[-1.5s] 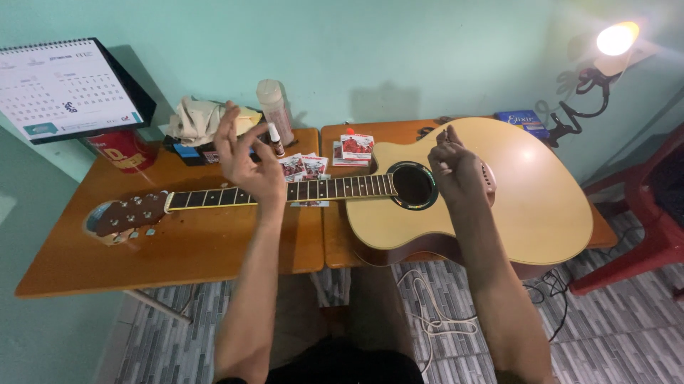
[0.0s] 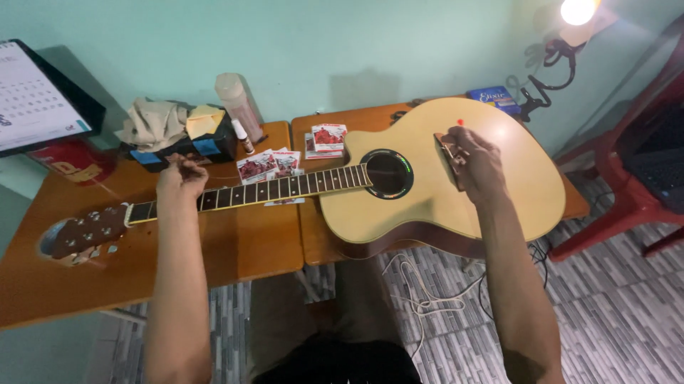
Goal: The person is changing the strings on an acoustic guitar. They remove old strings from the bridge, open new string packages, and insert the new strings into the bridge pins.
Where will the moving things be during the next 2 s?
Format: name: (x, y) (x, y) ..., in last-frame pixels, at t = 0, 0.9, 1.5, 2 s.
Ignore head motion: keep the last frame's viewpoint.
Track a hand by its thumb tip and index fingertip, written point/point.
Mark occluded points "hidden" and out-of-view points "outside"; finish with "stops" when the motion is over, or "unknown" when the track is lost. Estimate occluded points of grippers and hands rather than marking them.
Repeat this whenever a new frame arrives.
thin metal guitar string: (289, 171) (302, 179) (288, 192) (296, 182)
left hand: (178, 156)/(179, 156) (404, 153)/(414, 148) (441, 155)/(442, 158) (436, 146)/(446, 147)
right hand: (461, 130)/(453, 129) (430, 142)/(423, 142) (511, 144)/(494, 141) (472, 152)/(462, 152)

